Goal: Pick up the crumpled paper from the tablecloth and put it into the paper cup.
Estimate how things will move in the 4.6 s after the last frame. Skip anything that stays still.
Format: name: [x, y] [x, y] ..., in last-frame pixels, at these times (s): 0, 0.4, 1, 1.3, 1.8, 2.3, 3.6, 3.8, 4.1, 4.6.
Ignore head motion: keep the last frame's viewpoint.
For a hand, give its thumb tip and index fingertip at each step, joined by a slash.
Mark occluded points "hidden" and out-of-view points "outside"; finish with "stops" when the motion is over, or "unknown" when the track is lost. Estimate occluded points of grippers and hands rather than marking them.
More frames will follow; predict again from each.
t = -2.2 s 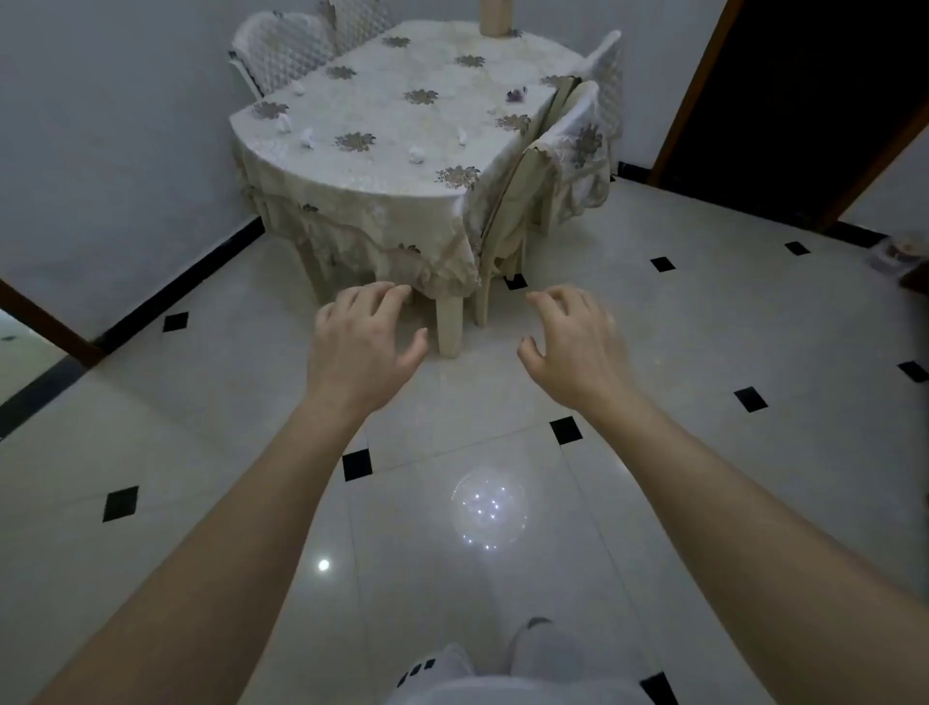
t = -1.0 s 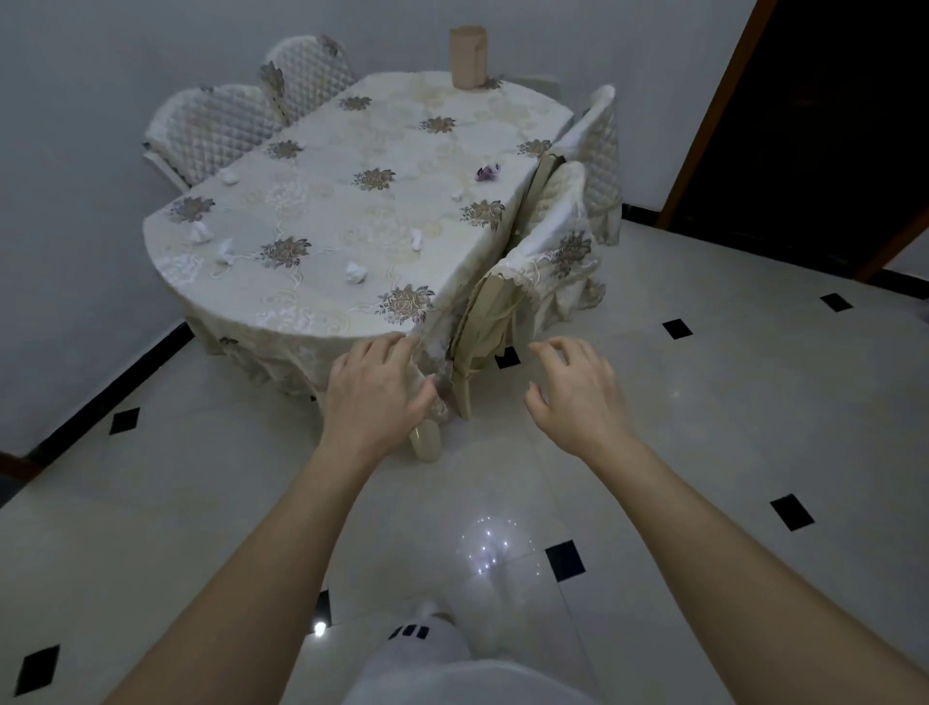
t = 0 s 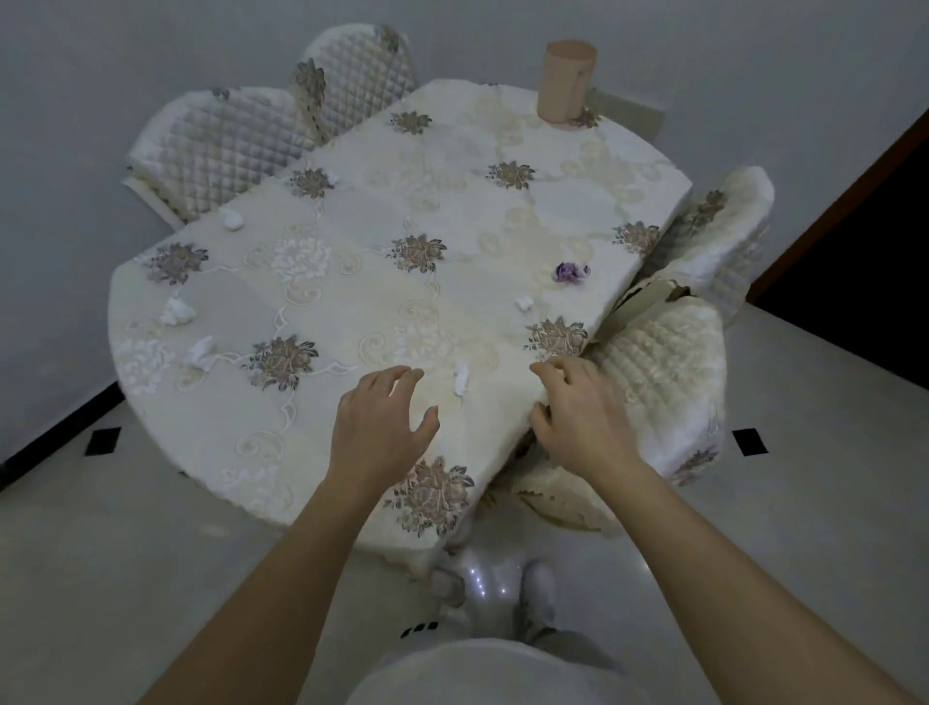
crumpled white paper ball: [368, 422] [368, 422] [366, 423] [371, 421] [378, 402] [372, 318] [827, 421] [908, 404] outside outside
elongated crumpled white paper: [462, 378] [462, 378] [458, 377] [451, 378] [446, 366] [441, 286] [886, 458] outside outside outside
left hand: [428, 413]/[413, 382] [373, 416]/[352, 396] [383, 439]/[350, 420] [383, 432]/[366, 414] [390, 406]/[378, 401] [387, 320]/[376, 312] [836, 436]/[849, 425] [921, 421]/outside outside outside
right hand: [544, 410]/[539, 377] [492, 371]/[484, 347] [457, 383]/[459, 347] [450, 388]/[447, 360] [441, 369]/[445, 361] [436, 292]/[442, 278] [884, 454]/[899, 455] outside outside outside

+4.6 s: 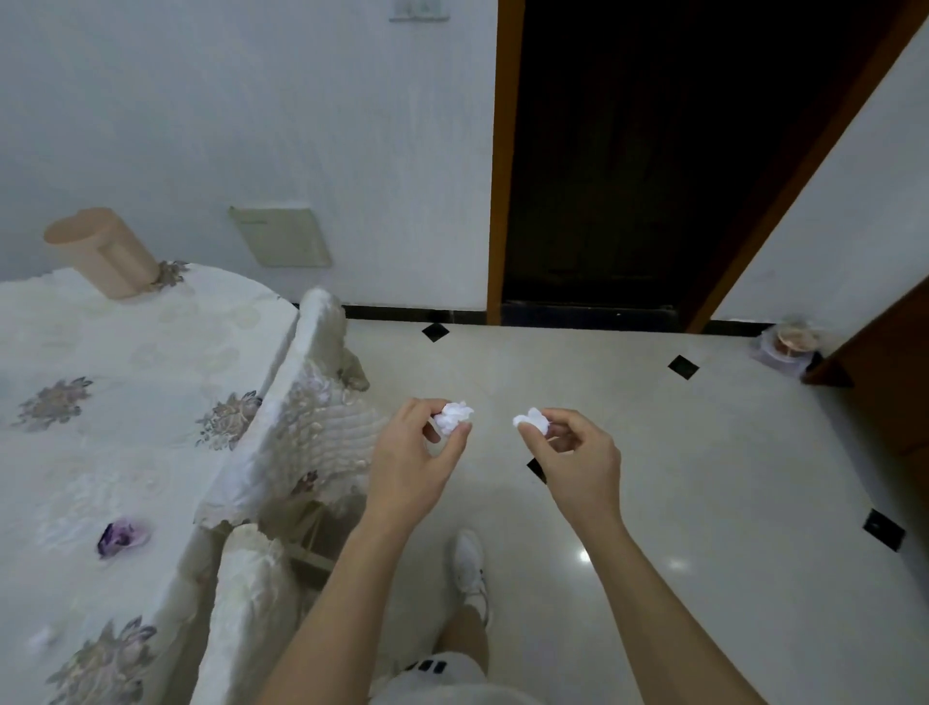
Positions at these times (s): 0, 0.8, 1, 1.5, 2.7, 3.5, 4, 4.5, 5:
crumpled white paper ball: [451, 417] [411, 220] [403, 192] [355, 119] [112, 136] [48, 199] [90, 204] [90, 204] hidden
elongated crumpled white paper: [531, 422] [455, 208] [443, 177] [397, 106] [144, 121] [40, 173] [95, 193] hidden hidden
left hand: [465, 426]/[460, 414] [417, 212]/[411, 209] [411, 185]/[406, 182] [363, 114]/[358, 113] [119, 129]/[109, 133] [57, 193]/[43, 202] [57, 191]/[20, 199] [37, 170]/[3, 184] [141, 181]/[126, 200]
right hand: [524, 424]/[532, 418] [446, 200]/[454, 197] [437, 169]/[443, 168] [394, 102]/[398, 101] [142, 124]/[145, 126] [51, 184]/[38, 186] [52, 182]/[23, 183] [29, 161]/outside [107, 198]/[71, 204]

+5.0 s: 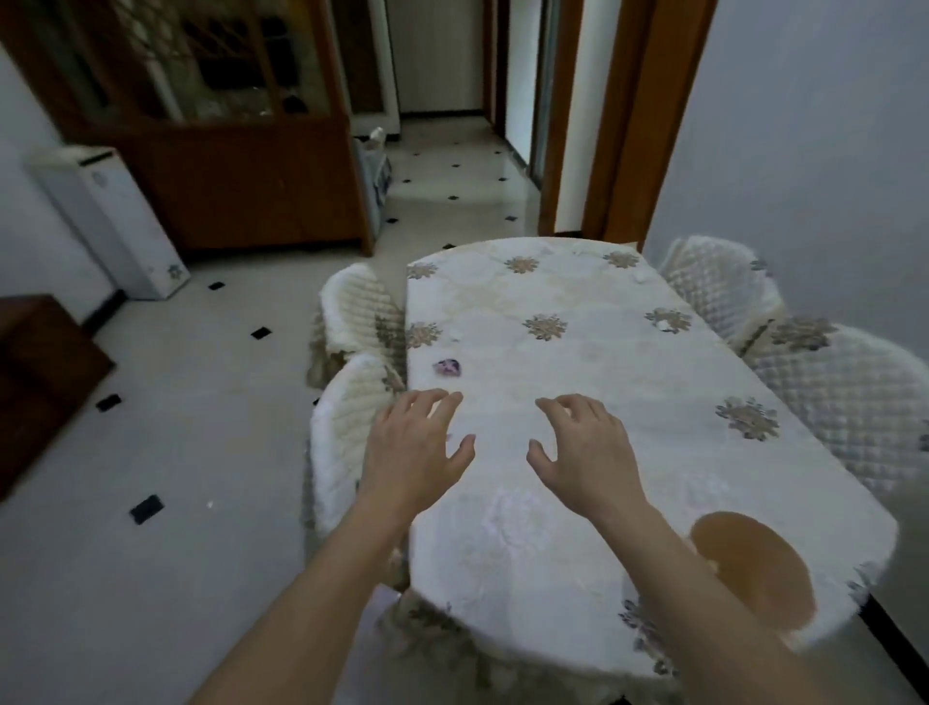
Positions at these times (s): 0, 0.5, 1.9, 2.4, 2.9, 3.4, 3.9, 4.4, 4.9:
left hand: [467, 437]/[453, 403] [173, 589]/[142, 551] [16, 362]/[14, 351] [181, 260]/[186, 256] [310, 239]/[321, 237] [378, 272]/[395, 266] [423, 305]/[437, 303] [446, 328]/[463, 325] [450, 338]/[454, 338]
right hand: [537, 448]/[544, 412] [299, 523]/[293, 482] [118, 358]/[129, 344] [231, 272]/[239, 263] [338, 259]/[349, 254] [379, 301]/[396, 298] [419, 350]/[443, 350] [435, 362]/[466, 365] [440, 367]/[438, 371]

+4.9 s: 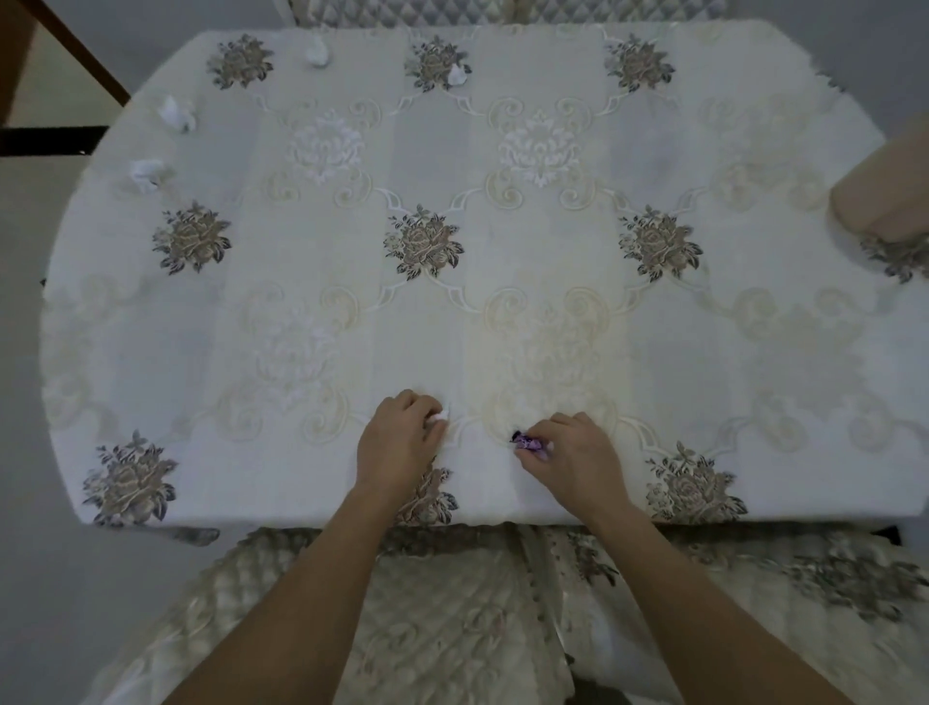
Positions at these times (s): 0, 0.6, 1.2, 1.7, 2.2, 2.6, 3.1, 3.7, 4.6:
small crumpled white paper: [438, 417] [463, 380] [573, 408] outside outside outside outside outside outside
crumpled purple paper: [531, 443] [566, 373] [741, 424] outside outside outside outside outside outside
left hand: [438, 425]/[434, 415] [475, 392]/[470, 390] [604, 444]/[595, 449] outside outside outside outside outside outside
right hand: [526, 452]/[535, 456] [553, 383]/[561, 389] [716, 436]/[732, 441] outside outside outside outside outside outside

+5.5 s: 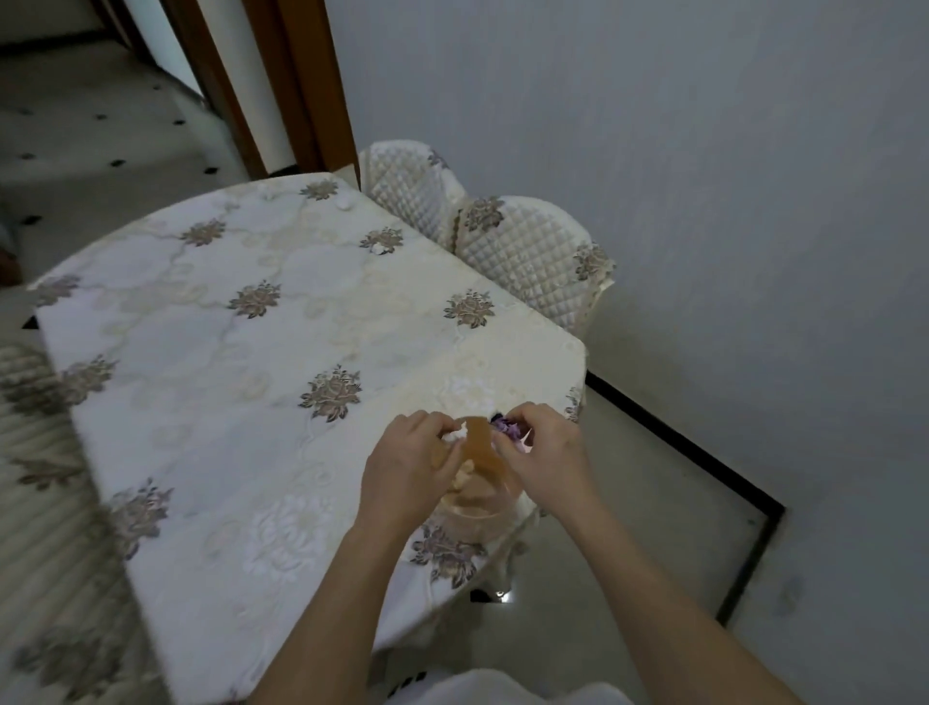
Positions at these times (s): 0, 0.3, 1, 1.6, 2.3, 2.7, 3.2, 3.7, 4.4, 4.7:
crumpled purple paper: [509, 429] [487, 493] [487, 493] [487, 493] hidden hidden hidden hidden hidden hidden
left hand: [457, 443]/[452, 436] [468, 464]/[456, 434] [468, 404]/[454, 369] [583, 422]/[580, 381] [716, 384]/[708, 353] [743, 297]/[721, 277] [704, 243]/[681, 231] [630, 176]/[610, 169] [520, 149]/[501, 148] [483, 139]/[464, 143]
right hand: [496, 435]/[506, 434] [491, 458]/[498, 428] [513, 398]/[518, 364] [661, 454]/[680, 426] [769, 424]/[789, 403] [798, 313]/[803, 294] [759, 254]/[758, 238] [680, 182]/[677, 172] [546, 143]/[537, 138] [495, 139]/[485, 134]

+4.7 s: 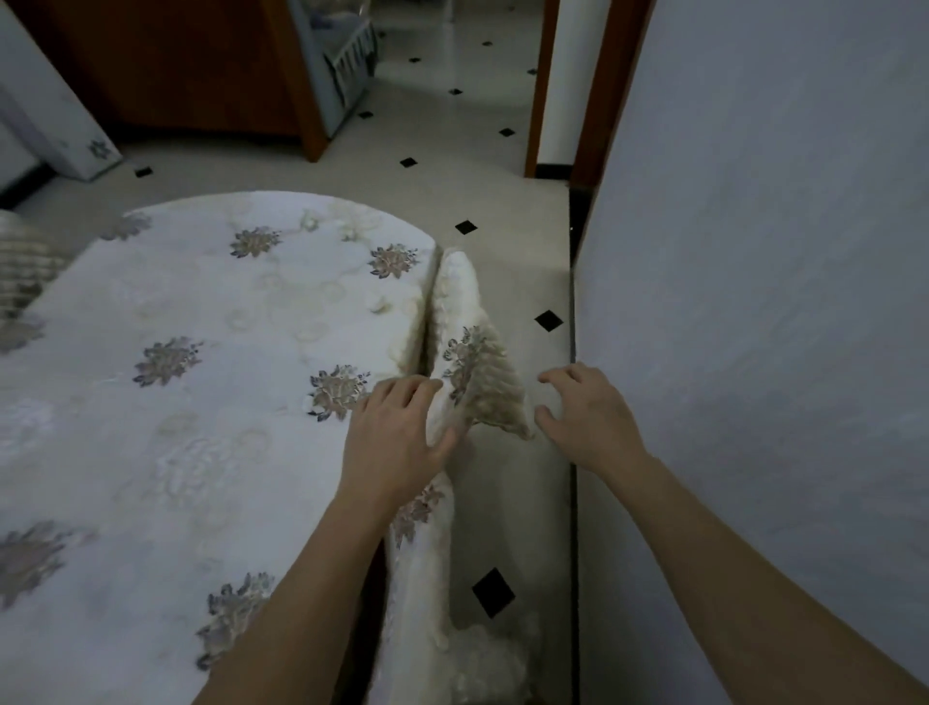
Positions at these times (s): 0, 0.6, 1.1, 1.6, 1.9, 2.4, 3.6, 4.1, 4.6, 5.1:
tiny crumpled white paper: [325, 429] hidden hidden hidden hidden hidden [305, 408] [309, 393] [265, 283] [259, 259]
crumpled white paper ball: [380, 305] [380, 305] [380, 305] [380, 305] [380, 305] [380, 305] [369, 306] [371, 303] [294, 227] [261, 200]
left hand: [450, 423]/[435, 394] [460, 307]/[443, 289] [439, 231]/[424, 221] [408, 192]/[391, 192] [387, 200]/[367, 204] [370, 262]/[347, 282] [313, 392]/[298, 400] [310, 379]/[307, 386] [264, 268]/[272, 275] [265, 237]/[270, 247]
right hand: [541, 409]/[545, 381] [536, 310]/[536, 292] [506, 226]/[504, 213] [451, 172]/[442, 160] [419, 167]/[407, 160] [363, 206]/[341, 203] [373, 303]/[358, 306] [370, 302]/[368, 297] [297, 227]/[295, 222] [269, 203]/[266, 199]

